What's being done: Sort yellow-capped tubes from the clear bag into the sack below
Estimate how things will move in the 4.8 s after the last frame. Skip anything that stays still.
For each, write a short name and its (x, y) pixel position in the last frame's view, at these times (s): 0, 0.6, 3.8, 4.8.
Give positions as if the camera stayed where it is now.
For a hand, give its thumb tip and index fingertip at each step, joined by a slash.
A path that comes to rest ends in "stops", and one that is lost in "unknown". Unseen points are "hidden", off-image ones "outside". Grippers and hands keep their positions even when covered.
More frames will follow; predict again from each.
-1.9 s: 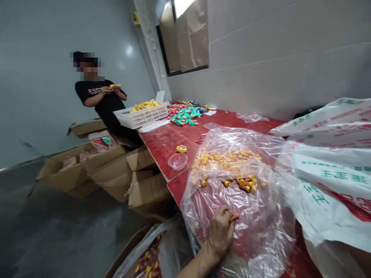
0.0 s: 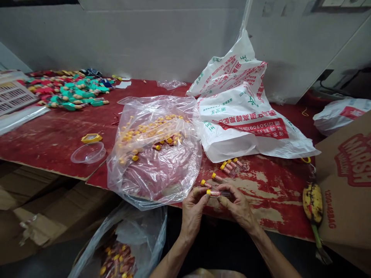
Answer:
right hand: (218, 197)/(217, 191) (215, 195)/(211, 188) (230, 172)/(229, 164) (224, 189)/(221, 182)

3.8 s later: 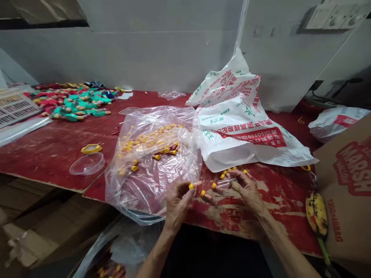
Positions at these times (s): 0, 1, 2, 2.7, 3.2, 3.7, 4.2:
yellow-capped tube: hidden hidden (174, 172) (172, 172) (177, 170) (210, 197) (216, 207)
right hand: (230, 182)/(229, 174) (224, 201)/(221, 193) unknown

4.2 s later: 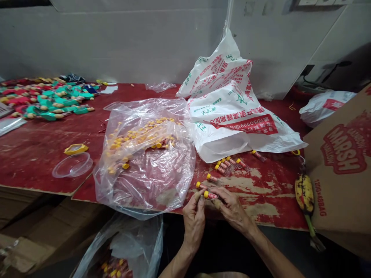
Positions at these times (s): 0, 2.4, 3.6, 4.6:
yellow-capped tube: (203, 187) hidden (216, 198) hidden
yellow-capped tube: (214, 179) (214, 179) (214, 179) (235, 194)

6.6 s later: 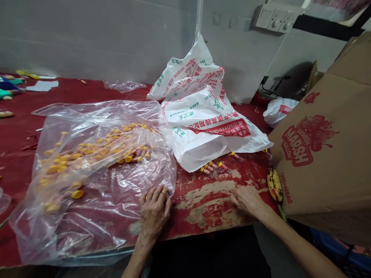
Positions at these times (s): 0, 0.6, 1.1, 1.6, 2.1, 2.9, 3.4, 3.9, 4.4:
yellow-capped tube: (211, 188) (219, 201) hidden hidden hidden hidden hidden hidden hidden
yellow-capped tube: (206, 171) (206, 171) (212, 182) (219, 195) hidden hidden hidden hidden hidden
yellow-capped tube: (210, 168) (210, 168) (210, 168) (210, 168) (210, 168) (211, 168) (226, 191) hidden hidden
yellow-capped tube: (214, 166) (214, 166) (214, 166) (214, 166) (214, 166) (214, 166) (214, 166) (214, 166) (220, 176)
left hand: (169, 195)/(170, 187) (170, 195)/(169, 186) (174, 198)/(175, 188) (175, 197)/(173, 186) (175, 197)/(172, 185) (175, 200)/(178, 187) (175, 200)/(177, 186) (175, 199)/(177, 184) (174, 199)/(178, 186)
right hand: (234, 195)/(237, 199) (216, 192)/(217, 199) (199, 178)/(199, 176) (219, 190)/(223, 195) (225, 192)/(229, 198) (211, 172)/(211, 170) (225, 188)/(228, 193) (218, 189)/(218, 193) (209, 169)/(210, 164)

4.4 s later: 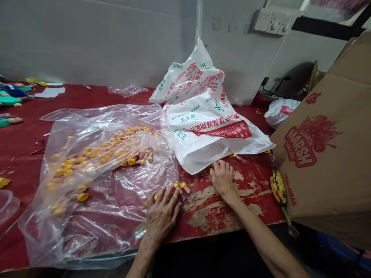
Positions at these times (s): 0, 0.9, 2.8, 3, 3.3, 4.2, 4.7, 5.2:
yellow-capped tube: (223, 178) (235, 198) hidden hidden hidden hidden hidden hidden
yellow-capped tube: (227, 169) (227, 169) hidden (218, 179) (204, 188) stops
yellow-capped tube: (238, 158) (238, 158) (238, 158) (238, 158) (237, 157) (228, 173) (223, 184) (213, 189)
right hand: (210, 171)/(211, 167) (237, 197)/(238, 203) unknown

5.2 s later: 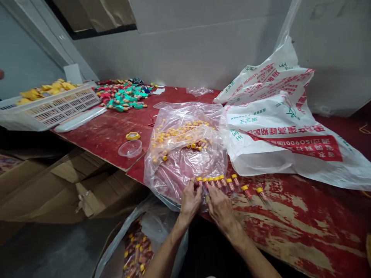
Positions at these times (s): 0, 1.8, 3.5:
left hand: (202, 185)/(200, 178) (146, 233)/(144, 235) (224, 186)/(220, 173)
right hand: (212, 196)/(207, 185) (227, 205)/(221, 199) (233, 188)/(241, 178)

